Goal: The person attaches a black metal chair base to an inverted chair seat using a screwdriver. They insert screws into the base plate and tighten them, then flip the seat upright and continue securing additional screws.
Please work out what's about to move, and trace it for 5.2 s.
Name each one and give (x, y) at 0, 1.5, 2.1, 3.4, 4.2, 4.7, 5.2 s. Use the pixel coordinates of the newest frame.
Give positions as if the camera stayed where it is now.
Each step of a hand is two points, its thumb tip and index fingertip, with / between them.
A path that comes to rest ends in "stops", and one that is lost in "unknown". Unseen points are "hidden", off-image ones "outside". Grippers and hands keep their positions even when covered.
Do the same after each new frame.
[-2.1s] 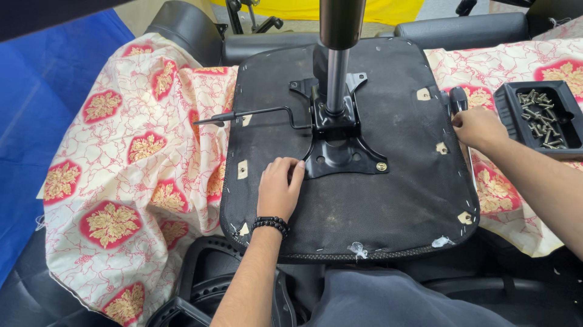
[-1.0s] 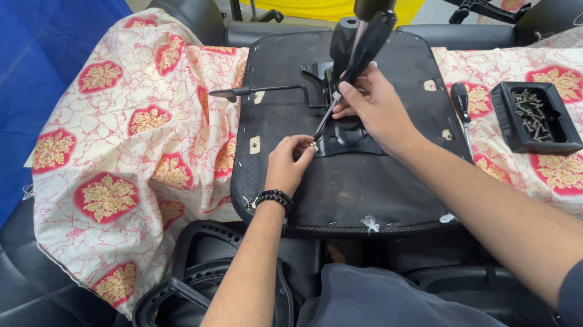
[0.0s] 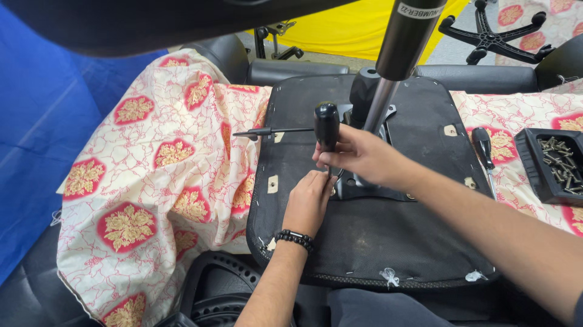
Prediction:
black-handled screwdriver: (328, 147) (335, 151) (342, 149) (336, 152) (334, 149) (331, 148) (338, 149)
left hand: (335, 180)/(328, 177) (339, 173)/(330, 173) (341, 174)/(335, 176) (342, 159)/(343, 149) (345, 157)/(344, 172) (346, 155)/(346, 170) (353, 157)/(344, 176)
right hand: (322, 158)/(320, 142) (337, 146)/(321, 121) (346, 138)/(318, 117) (352, 113)/(314, 114) (317, 131)/(328, 112) (318, 126)/(331, 118) (353, 96)/(322, 112)

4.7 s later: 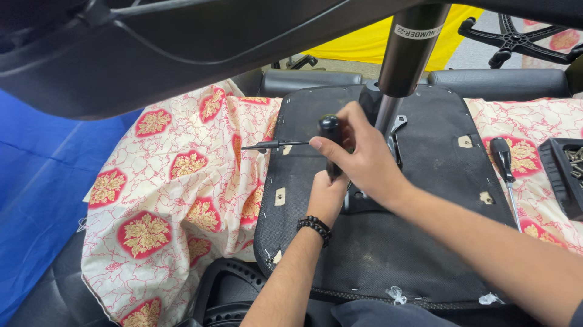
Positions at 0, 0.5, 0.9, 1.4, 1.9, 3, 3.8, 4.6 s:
left hand: (350, 167)/(350, 183) (357, 169)/(348, 189) (349, 169)/(344, 165) (342, 164)/(343, 153) (343, 169)/(330, 149) (338, 163)/(328, 158) (338, 167)/(328, 155) (344, 167)/(331, 155)
right hand: (315, 143)/(329, 133) (347, 115)/(319, 129) (330, 122)/(331, 112) (339, 122)/(326, 117) (333, 120)/(320, 116) (320, 147)/(318, 113) (325, 147)/(325, 124) (333, 151)/(325, 129)

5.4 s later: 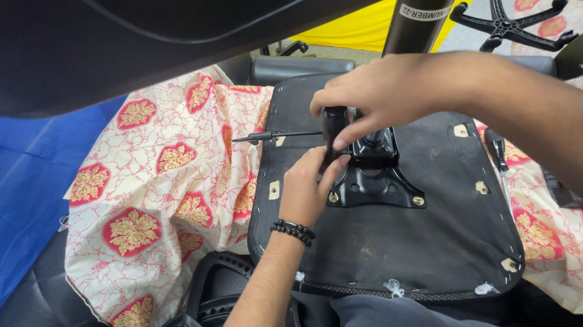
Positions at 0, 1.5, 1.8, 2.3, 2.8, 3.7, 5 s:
black-handled screwdriver: (333, 148) (342, 145) (348, 146) (345, 146) (332, 151) (332, 154) (347, 153)
left hand: (346, 158)/(334, 150) (349, 155)/(331, 154) (357, 156)/(340, 150) (361, 149)/(347, 139) (342, 162)/(332, 150) (341, 166)/(335, 154) (356, 166)/(343, 152)
right hand: (329, 146)/(331, 122) (330, 134)/(351, 112) (333, 131)/(367, 116) (338, 143)/(346, 114) (339, 156)/(342, 124) (332, 146)/(349, 115) (341, 131)/(357, 110)

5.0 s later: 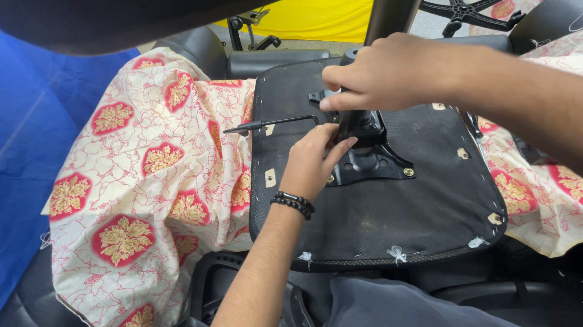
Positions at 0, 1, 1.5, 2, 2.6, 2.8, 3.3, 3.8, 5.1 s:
black-handled screwdriver: (345, 130) (341, 131) (345, 131) (343, 131) (340, 132) (339, 132) (334, 137) (342, 134) (343, 130)
left hand: (355, 141)/(340, 130) (348, 145)/(331, 136) (355, 147)/(339, 132) (353, 145)/(343, 131) (352, 141)/(339, 137) (352, 146)/(343, 141) (349, 155)/(328, 145) (349, 147)/(337, 138) (349, 147)/(337, 132)
right hand: (338, 109)/(350, 88) (340, 128)/(358, 94) (347, 122)/(368, 89) (350, 129)/(358, 104) (337, 123)/(361, 101) (340, 133)/(344, 106) (333, 132)/(357, 103) (333, 119)/(355, 101) (355, 125)/(355, 97)

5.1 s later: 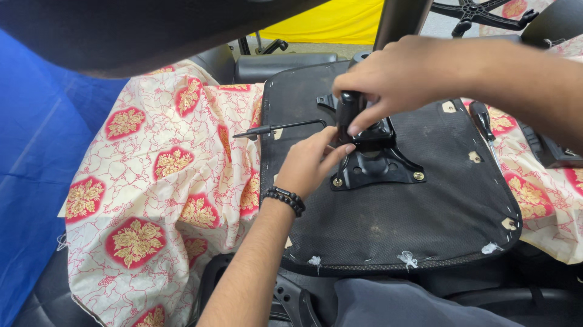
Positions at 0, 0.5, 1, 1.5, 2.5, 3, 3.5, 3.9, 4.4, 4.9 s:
brass screw: (338, 183) (338, 184) (338, 182) (335, 179) (331, 180) (327, 176) (331, 179) stops
left hand: (351, 149)/(339, 134) (353, 157)/(337, 151) (348, 157)/(336, 137) (353, 155)/(343, 140) (350, 151)/(346, 136) (349, 151)/(343, 136) (344, 151)/(341, 139) (349, 154)/(343, 141) stops
right hand: (357, 127)/(357, 99) (346, 138)/(346, 106) (343, 131)/(356, 103) (344, 111)/(367, 98) (361, 123)/(362, 99) (339, 132)/(337, 101) (343, 129)/(357, 101) (346, 129)/(350, 102) (350, 127)/(356, 102) (342, 132)/(350, 106)

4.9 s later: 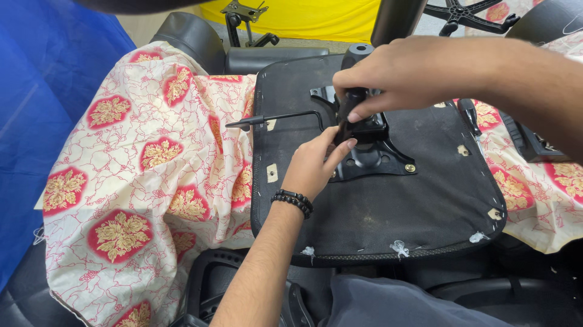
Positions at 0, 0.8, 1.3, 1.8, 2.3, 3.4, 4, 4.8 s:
right hand: (348, 122)/(354, 97) (356, 115)/(364, 90) (344, 113)/(361, 92) (344, 108)/(370, 94) (343, 119)/(360, 97) (360, 120)/(364, 94) (346, 108)/(365, 88) (352, 120)/(379, 95)

